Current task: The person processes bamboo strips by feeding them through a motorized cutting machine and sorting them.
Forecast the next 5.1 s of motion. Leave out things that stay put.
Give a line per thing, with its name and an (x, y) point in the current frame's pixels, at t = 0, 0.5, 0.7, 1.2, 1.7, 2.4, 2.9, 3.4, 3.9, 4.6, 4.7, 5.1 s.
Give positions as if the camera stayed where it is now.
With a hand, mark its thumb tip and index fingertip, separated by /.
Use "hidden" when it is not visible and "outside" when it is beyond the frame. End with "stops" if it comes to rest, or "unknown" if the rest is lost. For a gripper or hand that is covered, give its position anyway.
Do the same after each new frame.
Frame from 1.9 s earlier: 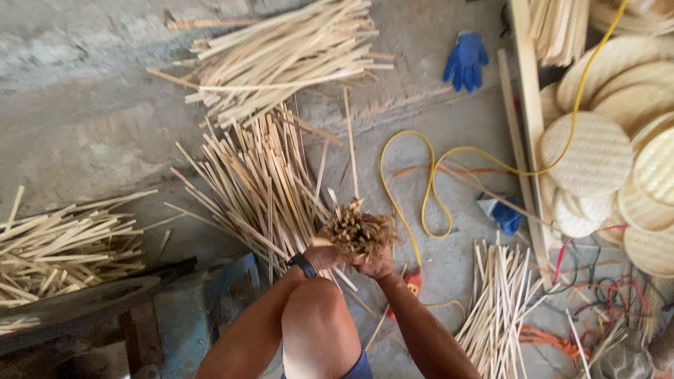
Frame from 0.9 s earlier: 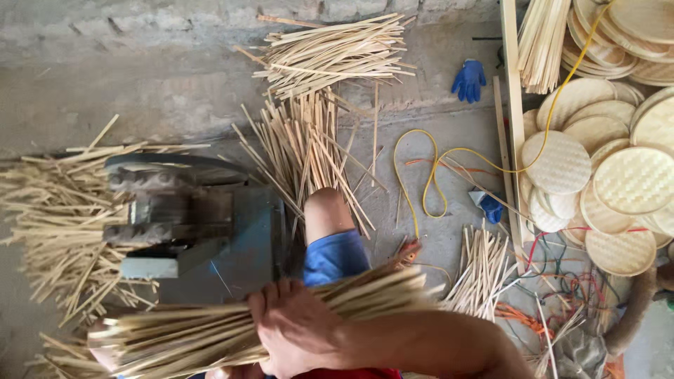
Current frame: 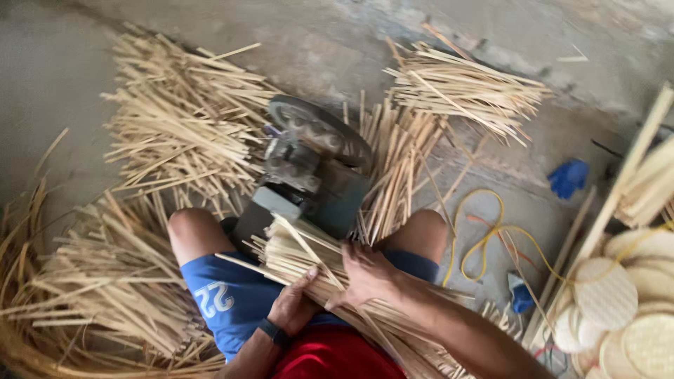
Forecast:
large bundle of bamboo strips: (353, 293) (350, 287) (349, 286) (363, 279) stops
bamboo strip: hidden hidden hidden (426, 229) (424, 262) (425, 233) (190, 89) (161, 93) (209, 97) hidden hidden hidden
bamboo strip: hidden hidden hidden hidden hidden hidden hidden (409, 261) (415, 227) (118, 76) (134, 91) hidden
left hand: (314, 267)/(326, 264) (299, 271)/(307, 269) (292, 269)/(302, 270) (242, 250)/(238, 260) (345, 268)/(343, 236) (329, 258)/(330, 253) (243, 122)/(244, 112) (182, 111)/(190, 98) (246, 132)/(250, 137) (193, 104)/(213, 106) (174, 105)/(200, 105) (239, 120)/(243, 128)
right hand: (323, 308)/(344, 236) (370, 265)/(376, 262) (371, 262)/(371, 255) (407, 226)/(406, 216) (387, 266)/(384, 255) (387, 221)/(388, 210) (371, 242)/(377, 234) (392, 258)/(394, 250) (386, 214)/(390, 207) (406, 234)/(403, 229) (408, 228)/(406, 221) (396, 216)/(395, 210)

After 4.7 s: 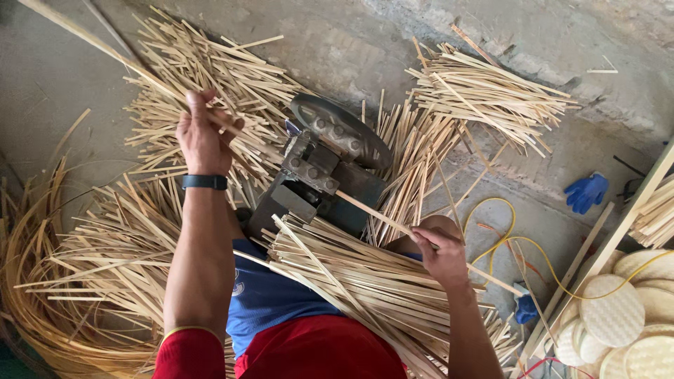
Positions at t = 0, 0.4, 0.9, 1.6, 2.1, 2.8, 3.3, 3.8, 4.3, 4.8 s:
fanned bunch of thin bamboo strips: hidden (218, 71) (230, 72) (219, 74) (221, 69) (185, 82) (218, 77) (215, 72) (228, 74) (224, 75)
bamboo strip: (427, 242) (423, 236) (219, 89) hidden hidden hidden hidden hidden hidden hidden
bamboo strip: hidden hidden hidden (374, 200) (202, 80) hidden hidden hidden hidden hidden
bamboo strip: hidden hidden hidden hidden hidden (445, 246) (383, 209) (169, 63) hidden hidden
bamboo strip: hidden hidden hidden hidden hidden hidden hidden (416, 249) (383, 204) (210, 77)
left hand: (188, 96)/(214, 97) (253, 115)/(256, 122) (250, 101)/(264, 111) (264, 112)/(265, 117) (242, 100)/(257, 110) (217, 96)/(230, 100) (256, 116)/(251, 121) (236, 100)/(246, 107) (262, 115)/(259, 117) (247, 101)/(255, 110)
right hand: (416, 235)/(414, 228) (405, 223)/(404, 217) (374, 252)/(377, 245) (378, 208)/(381, 198) (412, 244)/(412, 240) (461, 258)/(460, 249) (405, 227)/(408, 217) (415, 254)/(417, 249) (411, 223)/(416, 219) (383, 250)/(386, 247)

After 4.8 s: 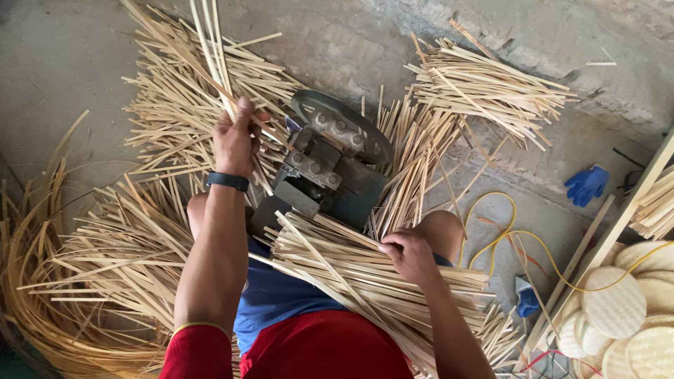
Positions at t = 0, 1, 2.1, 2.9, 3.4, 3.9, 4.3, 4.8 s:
fanned bunch of thin bamboo strips: (219, 74) (235, 85) (235, 88) (180, 87) (208, 80) (229, 76) (172, 78) (238, 83)
bamboo strip: hidden hidden hidden (439, 256) (430, 229) (197, 73) hidden hidden
bamboo strip: hidden hidden hidden hidden hidden (404, 238) (434, 235) (321, 165)
left hand: (243, 100)/(252, 108) (267, 118)/(265, 124) (268, 117)/(267, 122) (206, 102)/(217, 108) (243, 114)/(242, 120) (259, 107)/(265, 114) (197, 92)/(213, 104) (268, 115)/(268, 120)
right hand: (381, 246)/(384, 243) (389, 215)/(394, 205) (386, 228)/(393, 217) (419, 249)/(424, 243) (414, 221)/(421, 224) (393, 239)/(396, 234) (437, 240)/(437, 234) (396, 226)/(401, 210)

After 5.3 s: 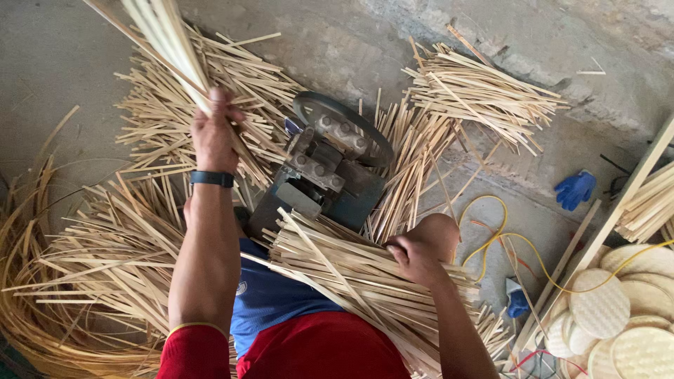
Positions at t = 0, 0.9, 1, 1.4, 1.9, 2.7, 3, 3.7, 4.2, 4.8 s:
fanned bunch of thin bamboo strips: (190, 68) (223, 78) (233, 77) (224, 71) (182, 75) (241, 76) (207, 70) (238, 78) (193, 70) (237, 78)
bamboo strip: hidden (424, 229) (386, 205) (187, 66) hidden hidden hidden hidden hidden hidden
bamboo strip: hidden hidden hidden (408, 255) (443, 261) (319, 162) (168, 52) hidden hidden hidden
bamboo strip: hidden hidden hidden hidden hidden hidden (406, 244) (331, 170) (170, 72) hidden
bamboo strip: hidden hidden hidden hidden hidden hidden hidden hidden (420, 246) (343, 181)
left hand: (215, 90)/(229, 96) (261, 115)/(259, 116) (267, 116)/(265, 118) (256, 102)/(263, 108) (214, 98)/(224, 105) (269, 112)/(275, 122) (238, 100)/(247, 104) (269, 115)/(272, 123) (225, 97)/(236, 101) (270, 112)/(272, 116)
right hand: (391, 249)/(388, 247) (417, 227)/(415, 216) (408, 225)/(412, 212) (397, 258)/(399, 251) (443, 259)/(445, 258) (398, 231)/(402, 228) (415, 247)/(412, 241) (386, 225)/(398, 221) (421, 251)/(420, 245) (394, 228)/(403, 211)

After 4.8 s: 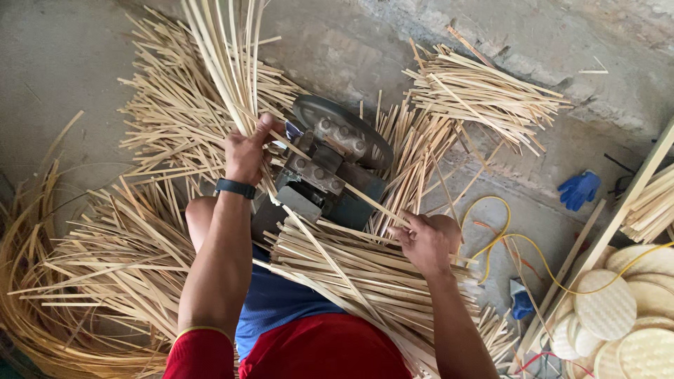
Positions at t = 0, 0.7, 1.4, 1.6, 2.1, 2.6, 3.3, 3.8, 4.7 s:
fanned bunch of thin bamboo strips: (237, 82) (190, 77) (223, 77) (197, 78) (227, 81) (208, 77) (218, 76) (228, 74) (200, 76)
bamboo strip: hidden (435, 239) (197, 77) hidden hidden hidden hidden hidden hidden
bamboo strip: hidden hidden (408, 259) (422, 248) (351, 190) (185, 76) hidden hidden hidden
bamboo strip: hidden hidden hidden hidden hidden (415, 260) (442, 236) (326, 170) hidden
left hand: (269, 115)/(272, 119) (220, 101)/(227, 108) (258, 111)/(257, 113) (229, 100)/(233, 105) (269, 122)/(257, 115) (242, 108)/(245, 108) (264, 118)/(254, 117) (267, 114)/(270, 118) (243, 112)/(240, 120)
right hand: (394, 230)/(402, 213) (424, 236)/(428, 230) (395, 254)/(393, 249) (420, 250)/(420, 246) (393, 225)/(401, 215) (401, 254)/(400, 251) (438, 236)/(436, 227) (409, 228)/(412, 216) (417, 229)/(421, 220)

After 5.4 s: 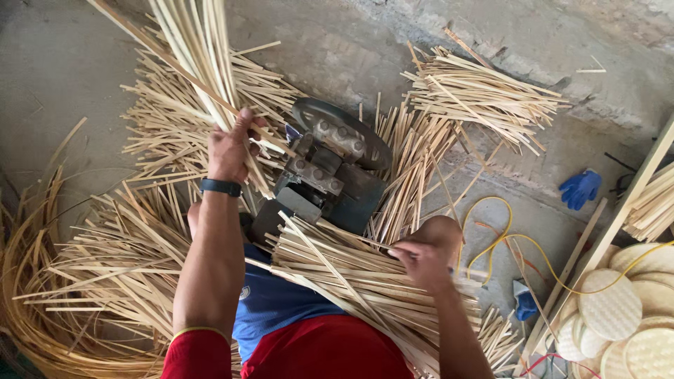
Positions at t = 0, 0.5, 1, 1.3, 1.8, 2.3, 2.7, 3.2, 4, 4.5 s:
fanned bunch of thin bamboo strips: (213, 79) (209, 82) (225, 80) (205, 74) (195, 81) (234, 78) (204, 75) (221, 77) (212, 91) (210, 87)
bamboo strip: (402, 254) (416, 228) (179, 69) (192, 78) hidden hidden hidden hidden hidden hidden
bamboo strip: hidden hidden hidden (419, 255) (444, 239) (328, 174) (183, 74) hidden hidden hidden
bamboo strip: hidden hidden hidden hidden hidden hidden (417, 240) (358, 184) (223, 95) hidden
bamboo strip: hidden hidden hidden hidden hidden hidden hidden hidden (409, 257) (433, 229)
left hand: (247, 111)/(252, 113) (247, 113)/(247, 119) (261, 115)/(262, 116) (239, 101)/(242, 106) (239, 109)/(240, 119) (267, 119)/(266, 118) (240, 101)/(239, 101) (263, 113)/(254, 110) (239, 98)/(246, 105) (252, 107)/(247, 104)
right hand: (394, 251)/(392, 250) (399, 222)/(406, 215) (385, 259)/(386, 254) (405, 256)/(405, 249) (441, 243)/(440, 235) (397, 230)/(404, 216) (418, 243)/(417, 237) (397, 210)/(403, 211) (393, 255)/(393, 251) (406, 216)/(412, 210)

